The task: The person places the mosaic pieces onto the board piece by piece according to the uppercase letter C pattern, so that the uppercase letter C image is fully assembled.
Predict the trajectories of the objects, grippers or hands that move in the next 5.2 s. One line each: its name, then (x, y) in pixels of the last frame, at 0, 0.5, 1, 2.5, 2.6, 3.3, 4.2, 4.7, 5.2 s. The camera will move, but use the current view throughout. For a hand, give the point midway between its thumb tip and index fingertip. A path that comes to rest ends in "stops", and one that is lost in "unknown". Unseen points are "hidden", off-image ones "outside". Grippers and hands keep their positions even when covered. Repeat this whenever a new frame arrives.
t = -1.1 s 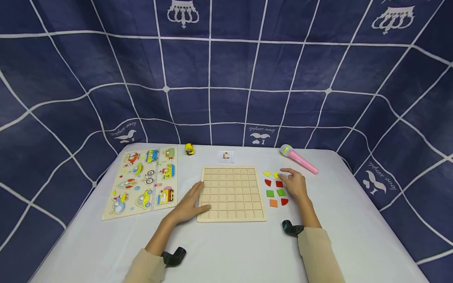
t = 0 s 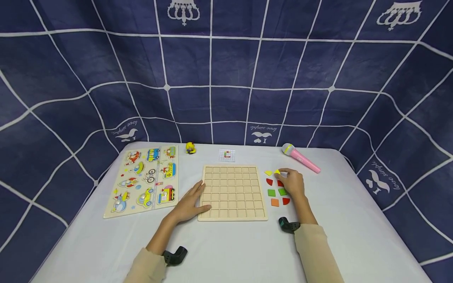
yellow quarter-circle tile: (277, 171) (254, 163) (239, 170) (238, 176) stops
red square tile: (280, 183) (280, 183) (280, 183) (280, 183) (280, 183) (280, 183) (280, 181) (262, 169) (235, 168)
right hand: (276, 174) (252, 164) (236, 172) (245, 169) (251, 167) (280, 180) (282, 184) (263, 172) (234, 170)

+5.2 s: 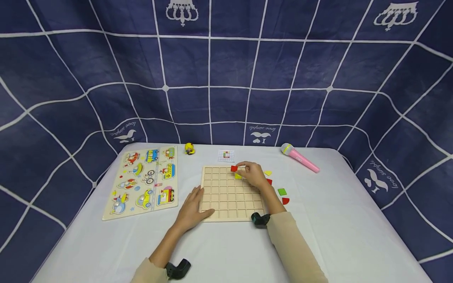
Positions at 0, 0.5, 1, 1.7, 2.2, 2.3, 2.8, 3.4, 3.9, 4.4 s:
yellow quarter-circle tile: (268, 173) (268, 173) (268, 173) (268, 173) (268, 173) (267, 172) (266, 172) (238, 166) (224, 176) (224, 176)
right hand: (233, 170) (230, 176) (238, 173) (271, 176) (269, 175) (269, 175) (266, 173) (238, 168) (223, 176) (222, 177)

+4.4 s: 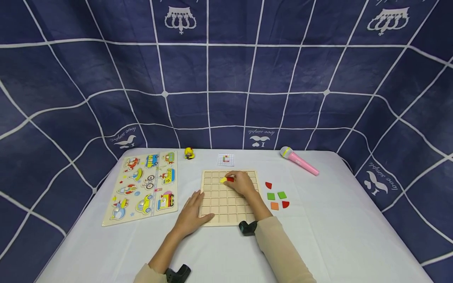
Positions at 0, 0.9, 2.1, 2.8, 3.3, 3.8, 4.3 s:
green square tile: (282, 195) (282, 195) (278, 188) (236, 186) (223, 186) stops
right hand: (222, 181) (264, 181) (279, 191) (235, 187) (222, 186) stops

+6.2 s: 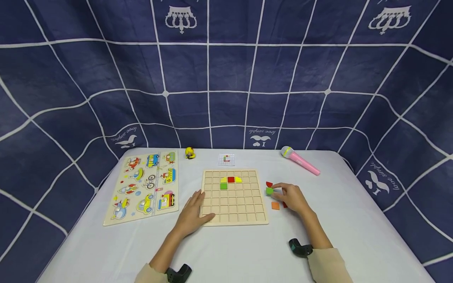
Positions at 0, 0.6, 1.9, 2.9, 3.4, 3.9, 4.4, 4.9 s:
green square tile: (270, 191) (232, 192) (224, 193) stops
red quarter-circle tile: (269, 184) (269, 184) (269, 184) (269, 185) (253, 187) (227, 197) (224, 200) (224, 200)
right hand: (270, 193) (232, 194) (241, 189) (270, 188) (253, 189) (226, 200) (222, 203) (223, 203)

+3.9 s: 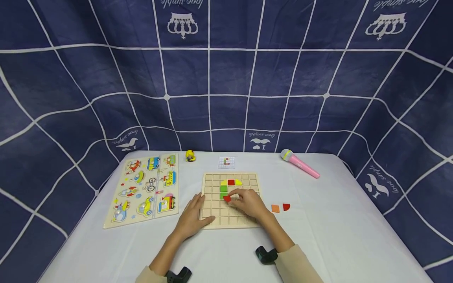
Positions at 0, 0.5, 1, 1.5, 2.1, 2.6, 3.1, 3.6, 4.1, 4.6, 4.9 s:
orange square tile: (275, 208) (275, 208) (275, 208) (275, 208) (275, 208) (275, 208) (268, 205) (247, 203) (233, 202) stops
right hand: (226, 202) (222, 205) (223, 205) (237, 202) (270, 204) (276, 212) (269, 208) (247, 206) (233, 205) (231, 205) (238, 205)

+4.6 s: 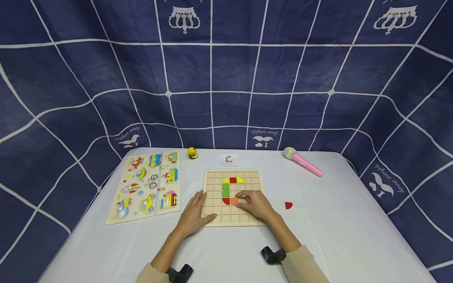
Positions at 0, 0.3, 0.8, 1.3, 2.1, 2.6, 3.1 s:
red quarter-circle tile: (288, 205) (288, 205) (288, 205) (288, 205) (276, 198) (248, 197) (243, 200)
right hand: (233, 203) (240, 203) (273, 204) (289, 209) (273, 202) (244, 202) (239, 203)

